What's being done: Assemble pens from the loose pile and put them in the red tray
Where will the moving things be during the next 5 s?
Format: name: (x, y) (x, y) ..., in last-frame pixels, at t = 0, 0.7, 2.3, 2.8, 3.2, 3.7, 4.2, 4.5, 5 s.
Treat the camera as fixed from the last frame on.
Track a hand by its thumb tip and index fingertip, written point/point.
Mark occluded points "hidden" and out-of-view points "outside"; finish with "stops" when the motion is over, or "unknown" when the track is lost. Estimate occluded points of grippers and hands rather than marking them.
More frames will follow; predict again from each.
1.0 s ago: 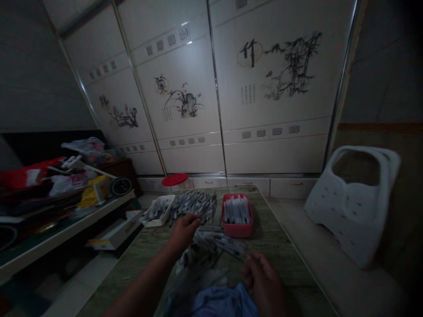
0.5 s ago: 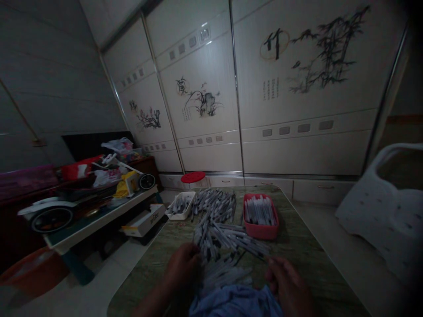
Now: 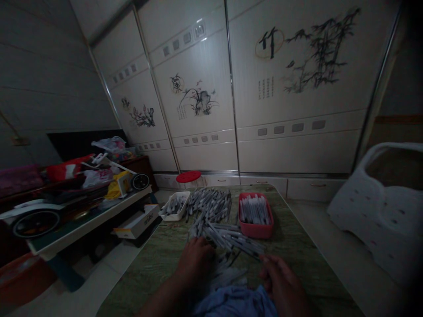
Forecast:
translucent pen barrel: hidden hidden (209, 246) (203, 244) (200, 244) (204, 246) (210, 249) (213, 250) (207, 249)
left hand: (209, 257)/(216, 258) (219, 231)/(218, 224) (212, 253)/(214, 248) (206, 248)/(207, 245) (203, 248)/(206, 245) (207, 249)/(207, 247) (213, 253)/(215, 250) (218, 257)/(221, 252) (210, 249)/(210, 247)

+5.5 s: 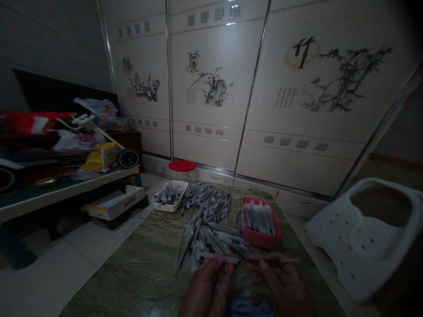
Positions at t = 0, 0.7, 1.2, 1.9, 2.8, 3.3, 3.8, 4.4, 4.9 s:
translucent pen barrel: (219, 258) (218, 257) (175, 243) (167, 243) (178, 246) (190, 248) stops
thin pen refill: (271, 260) (253, 257) hidden hidden hidden hidden hidden hidden hidden
left hand: (222, 260)/(221, 258) (220, 258)/(219, 256) (183, 244)/(183, 244) (176, 244)/(176, 244) (184, 246)/(183, 248) (195, 247)/(194, 251) (198, 249)/(197, 252) stops
right hand: (261, 257)/(267, 260) (256, 258)/(258, 254) (248, 265)/(245, 266) (217, 259)/(213, 262) (208, 255)/(210, 257) (211, 256)/(215, 260) (210, 258)/(214, 262) (205, 259)/(211, 261) (208, 257)/(210, 262)

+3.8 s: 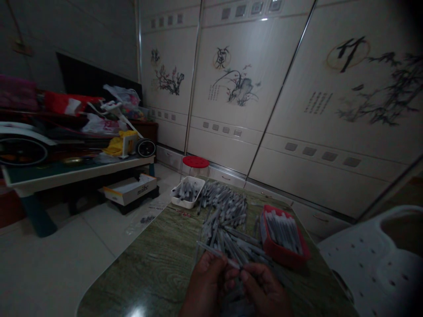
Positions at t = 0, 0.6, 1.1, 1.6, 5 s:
left hand: (227, 256)/(224, 259) (227, 257)/(225, 260) (228, 257)/(226, 260) (228, 257)/(226, 260) (227, 253)/(234, 264)
right hand: (242, 270)/(242, 273) (239, 271)/(241, 273) (241, 269)/(238, 273) (247, 268)/(242, 274) (250, 270)/(250, 289)

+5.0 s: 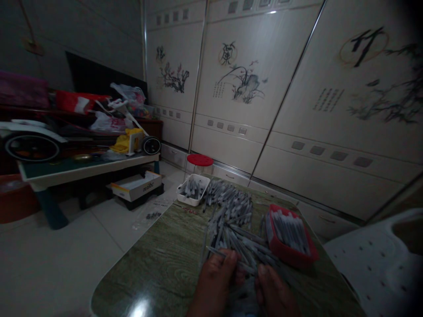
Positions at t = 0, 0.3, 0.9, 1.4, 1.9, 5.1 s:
translucent pen barrel: (230, 261) (231, 259) (261, 261) (260, 262) (259, 263) (235, 268)
left hand: (236, 251)/(242, 262) (237, 252)/(243, 261) (215, 238)/(213, 238) (220, 274)/(224, 273) (219, 269)/(222, 269) (221, 240)/(221, 237)
right hand: (259, 268)/(258, 287) (261, 264)/(255, 285) (282, 264)/(282, 271) stops

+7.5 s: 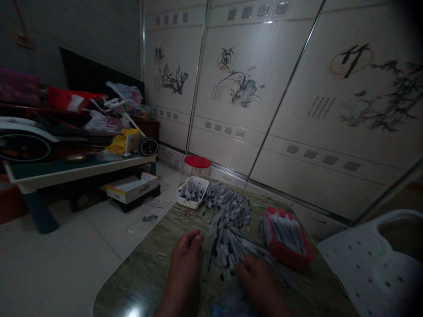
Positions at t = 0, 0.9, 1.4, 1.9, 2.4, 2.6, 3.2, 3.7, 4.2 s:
translucent pen barrel: hidden (196, 237) (190, 236) (188, 236) (187, 237) (186, 237) (185, 238) (188, 238) (198, 236)
thin pen refill: hidden hidden hidden (212, 252) (211, 257) (212, 257) (209, 255) (236, 257) (248, 264)
left hand: (202, 235)/(202, 233) (204, 234)/(203, 241) (198, 233)/(197, 240) (196, 232)/(195, 238) (194, 232)/(195, 239) (193, 232)/(194, 239) (193, 233)/(194, 241) (197, 233)/(199, 235) (208, 233)/(207, 237)
right hand: (240, 263)/(242, 276) (242, 275)/(238, 277) (239, 256)/(234, 259) (220, 268)/(213, 271) (212, 284)/(210, 284) (216, 283)/(213, 282) (221, 275)/(220, 275) (242, 280)/(242, 286) (256, 288)/(257, 296)

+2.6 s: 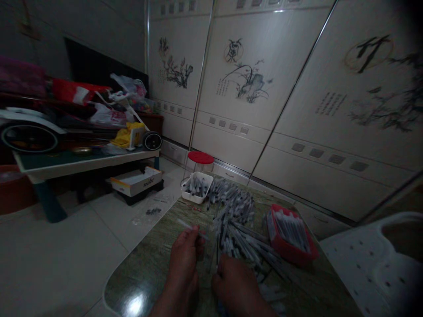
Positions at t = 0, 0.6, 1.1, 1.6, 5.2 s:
translucent pen barrel: (193, 231) (192, 231) (195, 232) (204, 230) (238, 249)
thin pen refill: (217, 251) (214, 249) (241, 251) (253, 259) hidden
left hand: (200, 226)/(201, 233) (200, 227)/(201, 235) (204, 226)/(206, 229) (215, 228)/(213, 231) (242, 247)/(241, 250)
right hand: (221, 275)/(219, 274) (226, 268)/(224, 268) (247, 273)/(247, 280) (262, 282)/(262, 290) (265, 269)/(256, 257)

